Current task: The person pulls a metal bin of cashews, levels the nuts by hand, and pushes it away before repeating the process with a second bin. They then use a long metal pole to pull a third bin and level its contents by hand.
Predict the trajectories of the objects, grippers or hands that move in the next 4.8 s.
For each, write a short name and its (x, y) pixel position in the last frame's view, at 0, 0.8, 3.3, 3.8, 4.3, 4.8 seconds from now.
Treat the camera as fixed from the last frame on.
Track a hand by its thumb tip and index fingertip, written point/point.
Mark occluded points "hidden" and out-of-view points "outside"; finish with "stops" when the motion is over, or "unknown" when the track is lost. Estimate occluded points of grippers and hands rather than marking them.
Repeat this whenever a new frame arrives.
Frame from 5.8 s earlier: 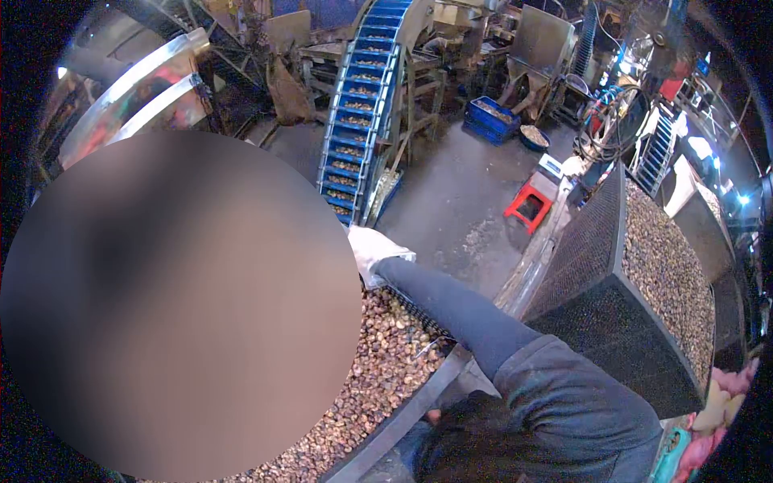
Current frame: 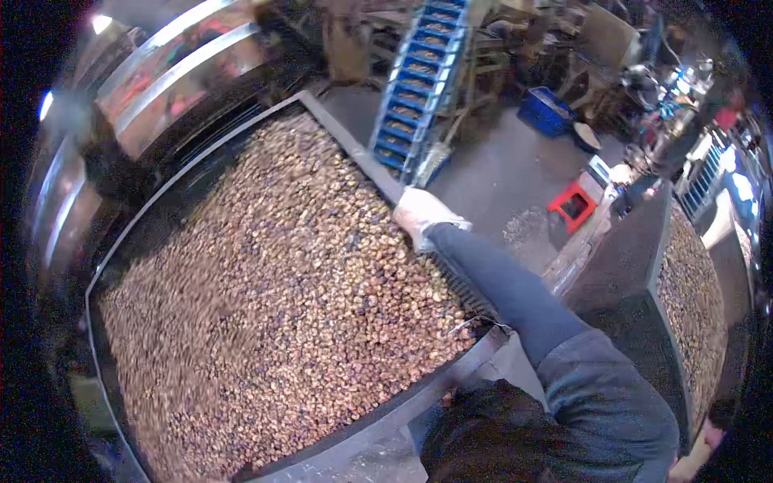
perforated metal bin of cashews: (272, 308) (173, 457) (279, 306) (283, 304) (286, 302) (294, 395)

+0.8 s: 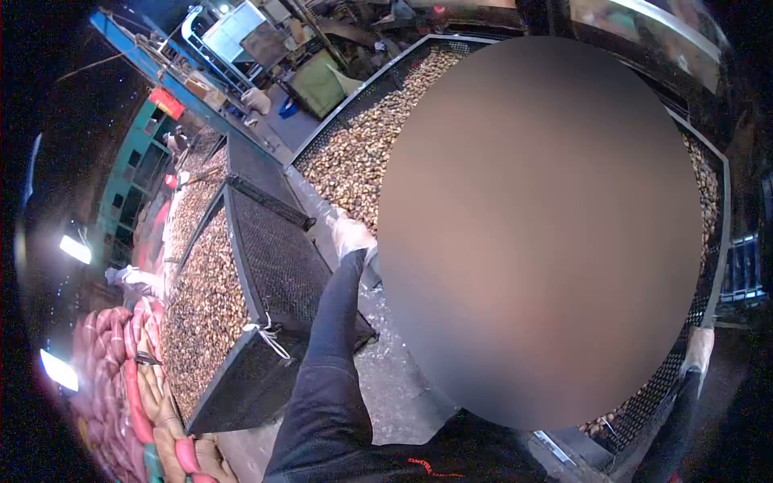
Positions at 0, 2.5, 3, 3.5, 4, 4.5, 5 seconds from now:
perforated metal bin of cashews: (374, 181) (592, 250) (596, 253) (600, 256) (513, 293) (509, 298) (524, 257)

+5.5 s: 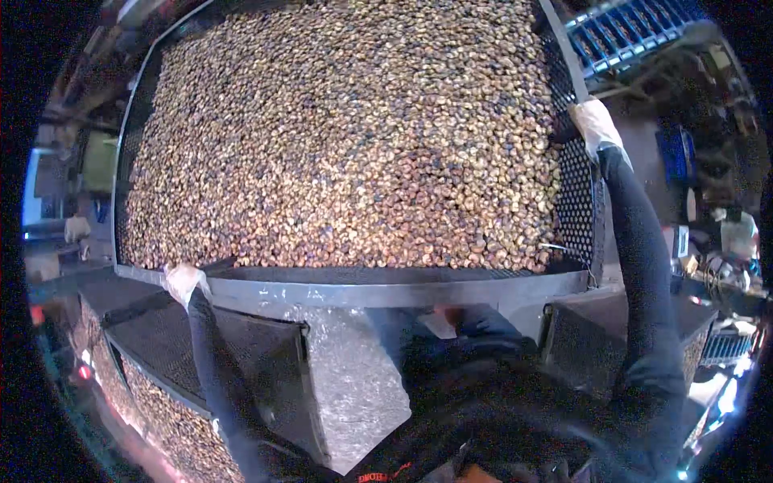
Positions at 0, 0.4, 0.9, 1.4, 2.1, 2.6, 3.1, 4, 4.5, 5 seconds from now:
perforated metal bin of cashews: (350, 145) (354, 147) (306, 163) (282, 143) (294, 138) (274, 142) (347, 140) (309, 113) stops
left hand: (189, 273)/(188, 276) (195, 277)/(190, 275) (198, 270)/(194, 275) (202, 273)/(169, 264) (201, 269)/(170, 270) (191, 271)/(191, 284) (192, 260)/(191, 268) (189, 272)/(188, 268) stops
right hand: (574, 113)/(579, 113) (579, 116)/(575, 115) (577, 104)/(581, 107) (576, 106)/(578, 105) (573, 104)/(576, 102) (567, 105)/(565, 102) (565, 91)/(587, 75) (553, 256)/(554, 251) (551, 246)/(558, 240) (539, 278)/(552, 273)

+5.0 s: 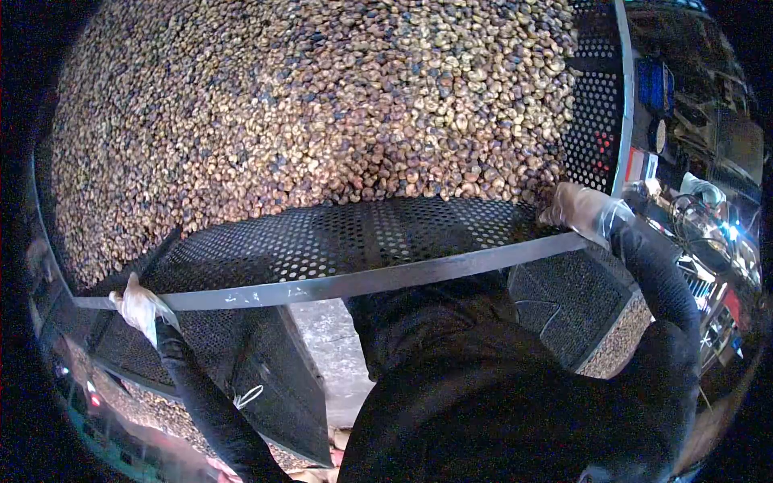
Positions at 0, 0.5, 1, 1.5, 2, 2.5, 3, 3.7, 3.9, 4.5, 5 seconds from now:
left hand: (130, 282)/(133, 275) (133, 284)/(129, 278) (137, 282)/(123, 290) (129, 279)/(119, 285) (146, 276)/(133, 279) (136, 279)/(125, 283) (137, 280)/(122, 286) stops
right hand: (545, 221)/(558, 214) (540, 150)/(541, 117) (483, 37)/(508, 21) (282, 90)/(291, 56) (509, 133)/(506, 114) (300, 55)/(316, 67) outside (275, 19)/(293, 10) (235, 99)/(245, 77) (472, 47)/(504, 31) (210, 97)/(228, 65)

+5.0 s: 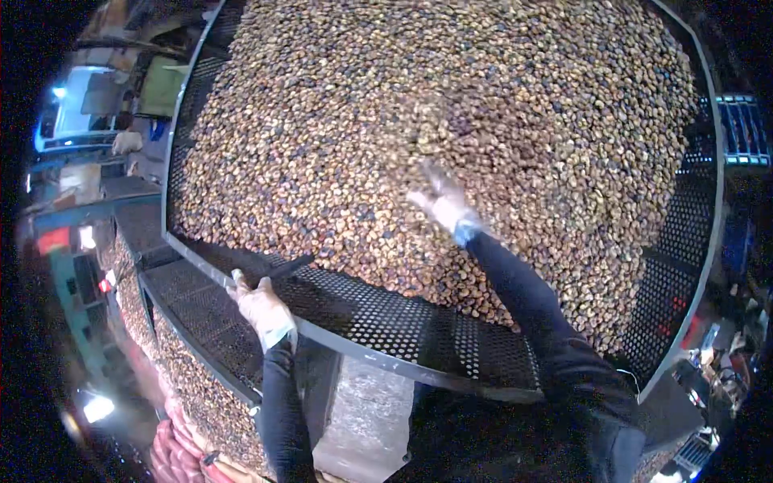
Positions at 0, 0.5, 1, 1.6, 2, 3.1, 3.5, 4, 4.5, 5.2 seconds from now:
left hand: (264, 282)/(240, 273) (260, 282)/(239, 273) (250, 282)/(227, 277) (302, 361)/(308, 349) (279, 345)/(295, 339) (177, 189)/(172, 173) (245, 151)/(250, 160) (240, 177)/(266, 156) (209, 199)/(213, 194) (280, 149)/(317, 159)
right hand: (410, 189)/(427, 163) (456, 242)/(443, 222) (398, 327)/(423, 322) (350, 372)/(384, 364) (362, 361)/(393, 348) (293, 306)/(311, 299) (294, 295)/(309, 292) (292, 296)/(312, 302) (308, 302)/(322, 308) (305, 301)/(317, 301)

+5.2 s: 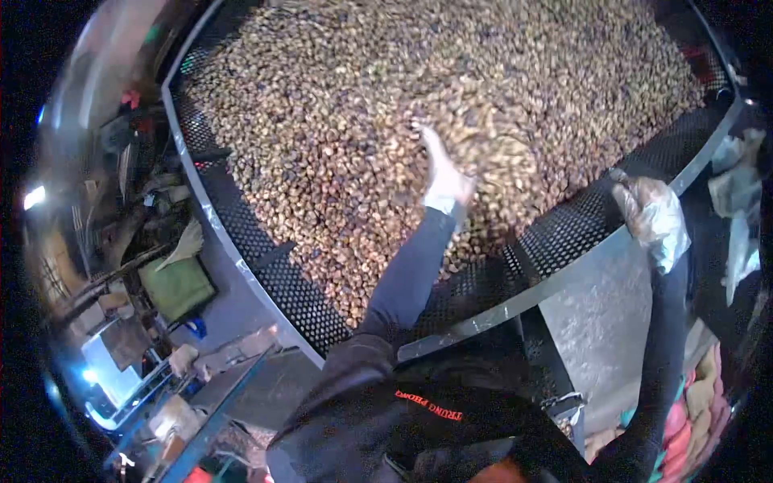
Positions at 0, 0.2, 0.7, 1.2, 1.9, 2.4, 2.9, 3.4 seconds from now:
left hand: (421, 132)/(444, 131) (412, 113)/(428, 103) (291, 199)/(255, 206) (395, 105)/(399, 110) (340, 228)/(332, 203) (407, 217)/(421, 221) (430, 95)/(435, 75) (249, 260)/(185, 248)
right hand: (623, 192)/(628, 182) (624, 200)/(625, 188) (627, 191)/(633, 191) (623, 185)/(633, 188) (628, 203)/(637, 204) (637, 194)/(643, 194) (624, 197)/(630, 192) (630, 196)/(636, 202)

